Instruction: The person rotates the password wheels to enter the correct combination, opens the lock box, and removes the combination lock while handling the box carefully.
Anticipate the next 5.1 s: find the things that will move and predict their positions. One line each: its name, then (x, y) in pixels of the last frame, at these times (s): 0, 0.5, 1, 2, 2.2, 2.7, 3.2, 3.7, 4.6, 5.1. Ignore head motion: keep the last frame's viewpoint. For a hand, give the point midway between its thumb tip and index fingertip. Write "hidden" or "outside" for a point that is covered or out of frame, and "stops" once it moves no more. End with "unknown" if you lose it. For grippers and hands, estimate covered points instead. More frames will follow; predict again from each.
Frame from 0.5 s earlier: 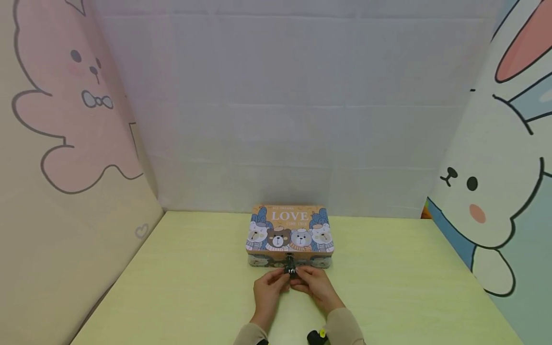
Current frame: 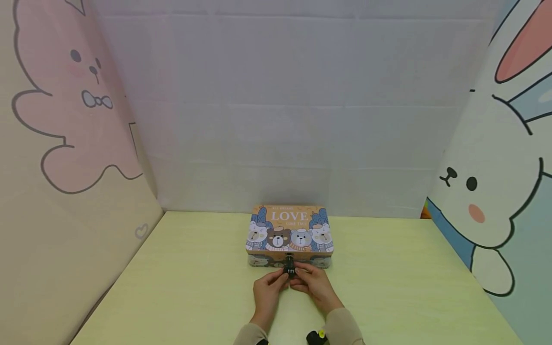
small black combination padlock: (291, 268) (290, 269) (290, 269) (288, 268) (287, 267) (287, 266) (289, 265) (291, 266) (297, 271) (300, 275)
right hand: (293, 267) (293, 265) (293, 266) (291, 268) (290, 268) (290, 268) (290, 268) (293, 268) (300, 270) (303, 274)

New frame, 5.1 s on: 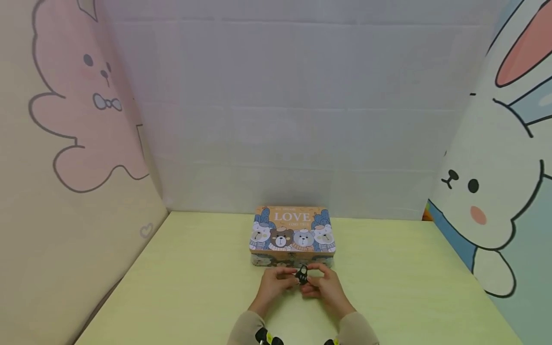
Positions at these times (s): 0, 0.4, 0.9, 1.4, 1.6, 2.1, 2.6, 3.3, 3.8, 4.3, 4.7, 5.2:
small black combination padlock: (302, 275) (306, 281) (314, 286) (320, 292) (323, 294) (329, 301) (334, 304) (339, 315) (339, 320) (340, 323) stops
left hand: (296, 277) (302, 283) (310, 289) (316, 294) (318, 296) (325, 303) (331, 307) (336, 319) (336, 324) (336, 328) stops
right hand: (305, 273) (310, 278) (316, 283) (323, 288) (325, 290) (332, 296) (336, 301) (341, 312) (340, 319) (342, 321) stops

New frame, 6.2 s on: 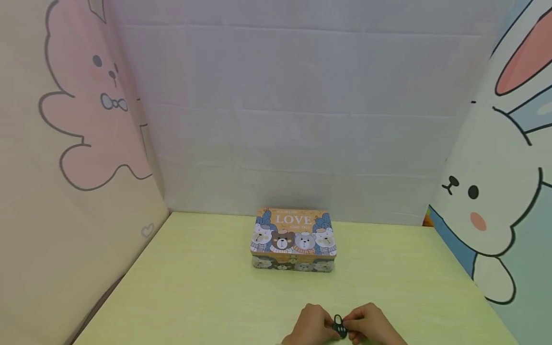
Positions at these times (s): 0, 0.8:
left hand: (337, 336) (322, 330)

